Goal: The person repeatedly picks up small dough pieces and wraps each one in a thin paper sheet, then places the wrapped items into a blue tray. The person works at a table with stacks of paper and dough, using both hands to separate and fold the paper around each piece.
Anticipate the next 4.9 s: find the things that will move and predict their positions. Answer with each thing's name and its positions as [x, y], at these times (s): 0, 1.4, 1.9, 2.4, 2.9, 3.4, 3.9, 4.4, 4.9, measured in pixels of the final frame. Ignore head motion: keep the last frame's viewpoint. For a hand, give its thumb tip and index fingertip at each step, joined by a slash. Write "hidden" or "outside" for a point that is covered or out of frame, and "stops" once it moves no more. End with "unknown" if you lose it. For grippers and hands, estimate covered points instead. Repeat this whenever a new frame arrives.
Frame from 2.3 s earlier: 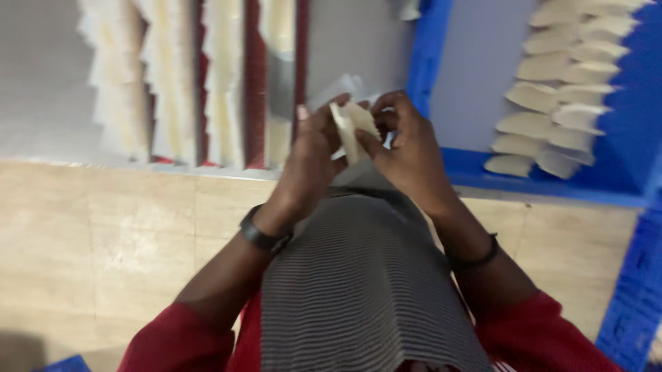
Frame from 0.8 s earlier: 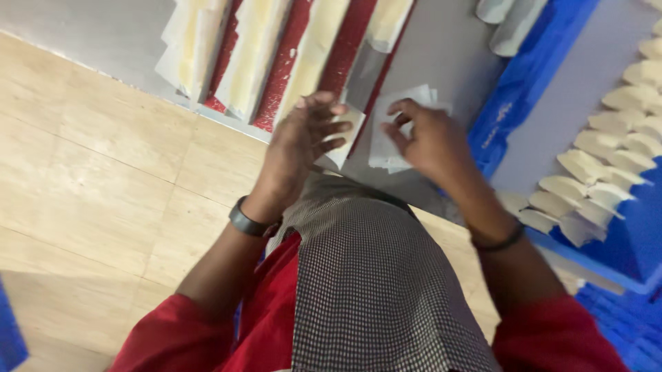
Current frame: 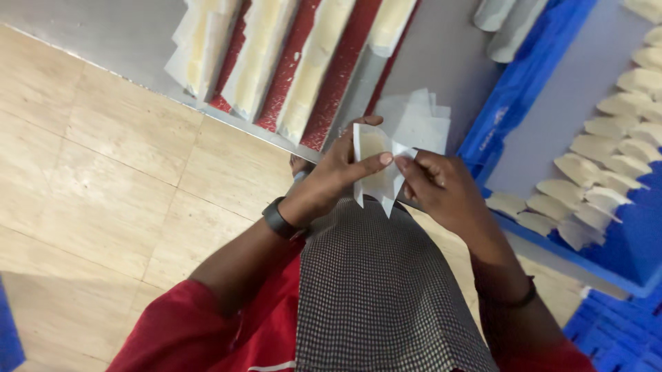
cream curved dough piece: [373, 157] [334, 155] [353, 145] [384, 140] [523, 159] [500, 181] hidden hidden hidden
thin white paper sheet: [381, 170] [466, 172] [435, 123] stops
cream curved dough piece: [391, 23] [391, 23] [391, 23] [391, 23] [391, 23] [391, 23] [391, 23] [391, 23] [401, 85]
thin white paper sheet: [389, 28] [389, 28] [389, 28] [389, 28] [389, 28] [389, 28] [389, 28] [417, 19] [410, 88]
left hand: [386, 161]/[376, 123] [326, 122]/[362, 103] [323, 97]/[369, 111] [353, 90]/[398, 102] [400, 119]/[406, 109] [383, 137]/[392, 138] [345, 125]/[365, 125] [305, 125]/[329, 124] [340, 118]/[354, 105]
right hand: [402, 163]/[405, 182] [539, 168]/[516, 157] [398, 195]/[391, 191] [414, 182]/[419, 166] [523, 160]/[532, 152] [509, 182]/[511, 174] [457, 120]/[467, 106] outside [441, 68]/[445, 89]

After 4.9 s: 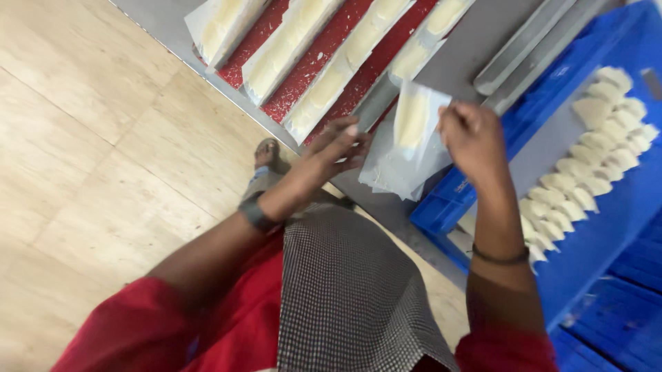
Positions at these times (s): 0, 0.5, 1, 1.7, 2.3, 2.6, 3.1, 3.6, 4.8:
cream curved dough piece: [411, 117] [390, 187] [411, 181] [384, 162] [360, 141] [400, 172] [409, 178] [419, 184] [487, 221]
thin white paper sheet: [420, 122] [408, 195] [443, 196] [463, 208] [403, 153] stops
left hand: [350, 129]/[360, 120] [397, 165]/[399, 156] [385, 160]/[383, 130] [405, 166]/[411, 134] [354, 100]/[366, 118] [406, 140]/[411, 150] [426, 148]/[424, 156] [424, 151]/[428, 153] [386, 156]/[387, 159]
right hand: [443, 112]/[441, 131] [427, 189]/[422, 195] [468, 196]/[460, 192] [486, 220]/[468, 194] [393, 207]/[390, 198] [400, 193]/[397, 190] [414, 196]/[407, 196] [415, 195]/[418, 181] [488, 224]/[494, 211]

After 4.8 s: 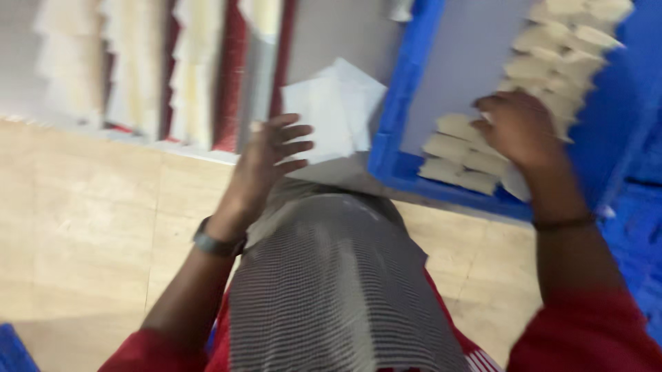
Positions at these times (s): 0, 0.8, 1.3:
cream curved dough piece: [265, 14] [277, 38] [289, 143]
thin white paper sheet: [263, 19] [280, 38] [293, 149]
left hand: [258, 124]/[297, 119] [212, 123]/[253, 111] [282, 129]/[308, 113]
right hand: [474, 125]/[475, 108] [308, 38]/[317, 48] [319, 139]/[323, 142]

